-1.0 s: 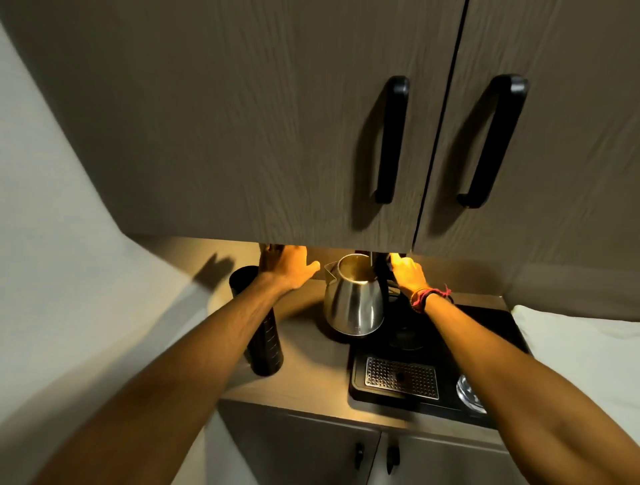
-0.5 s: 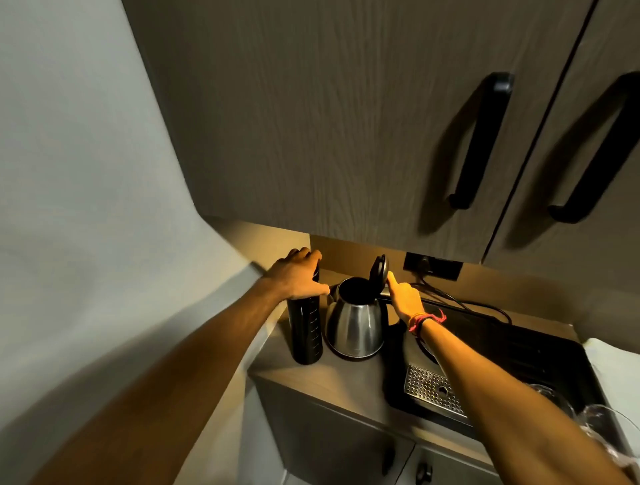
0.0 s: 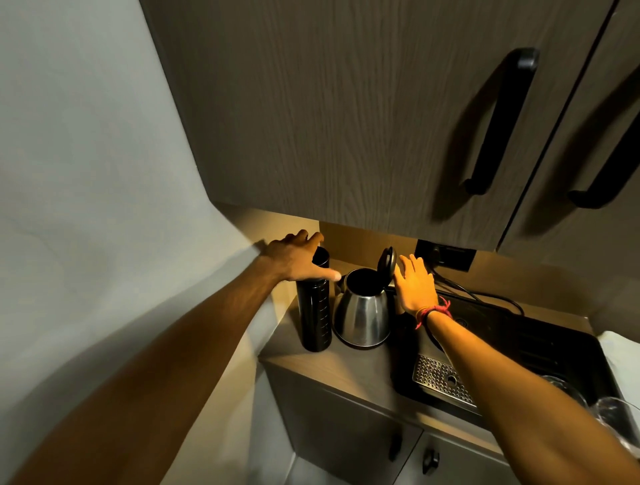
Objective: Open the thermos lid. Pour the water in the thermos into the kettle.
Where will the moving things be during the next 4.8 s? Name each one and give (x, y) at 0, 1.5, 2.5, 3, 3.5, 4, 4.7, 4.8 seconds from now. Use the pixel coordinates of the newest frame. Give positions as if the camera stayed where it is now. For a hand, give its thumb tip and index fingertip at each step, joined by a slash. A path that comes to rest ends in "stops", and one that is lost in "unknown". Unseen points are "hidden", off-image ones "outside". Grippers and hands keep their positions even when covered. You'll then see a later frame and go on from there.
round black thermos lid: (317, 257) (335, 361) stops
left hand: (334, 274)/(319, 242) (332, 295)/(295, 277) (338, 308)/(314, 281) (337, 303)/(316, 276) (336, 301)/(318, 273) (336, 303)/(319, 274) (340, 302)/(324, 273) (343, 300)/(324, 270)
right hand: (395, 268)/(402, 258) (396, 272)/(406, 257) (395, 284)/(403, 259) (394, 278)/(406, 259) (393, 273)/(408, 259) (394, 282)/(404, 261) stops

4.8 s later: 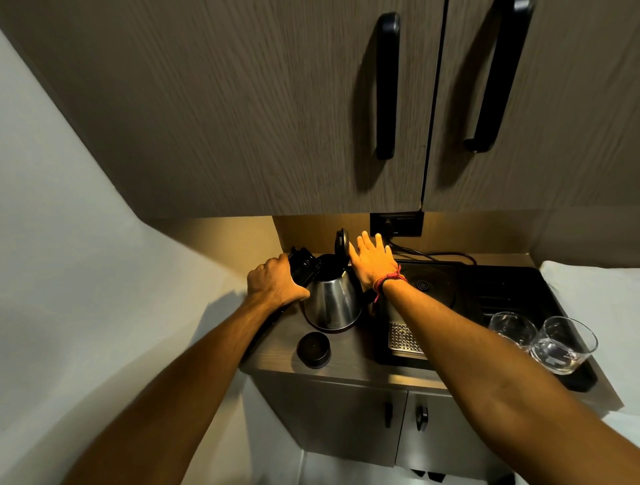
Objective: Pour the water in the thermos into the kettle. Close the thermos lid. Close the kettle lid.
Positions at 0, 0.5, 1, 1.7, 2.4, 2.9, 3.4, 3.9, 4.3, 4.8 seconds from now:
stainless steel electric kettle: (332, 296) (332, 296) (330, 294) (335, 295) (335, 295) (335, 295) (335, 295) (335, 295) (336, 295) (373, 258)
round black thermos lid: (314, 350) (314, 350) (314, 350) (314, 350) (306, 352) (253, 263) stops
left hand: (307, 290)/(283, 266) (300, 287)/(273, 272) (287, 274)/(241, 260) (331, 298)/(315, 257) (275, 369)/(268, 342) (278, 331)/(247, 309) (278, 318)/(250, 307) (339, 312)/(324, 286) (349, 294)/(317, 254) (397, 249)/(375, 228)
right hand: (354, 263)/(357, 241) (354, 262)/(353, 242) (321, 263)/(336, 249) (327, 280)/(326, 254) (304, 370)/(299, 336) (242, 284)/(243, 243) (244, 281)/(242, 246) (332, 268)/(338, 240) (357, 275)/(361, 265) (421, 237)/(410, 251)

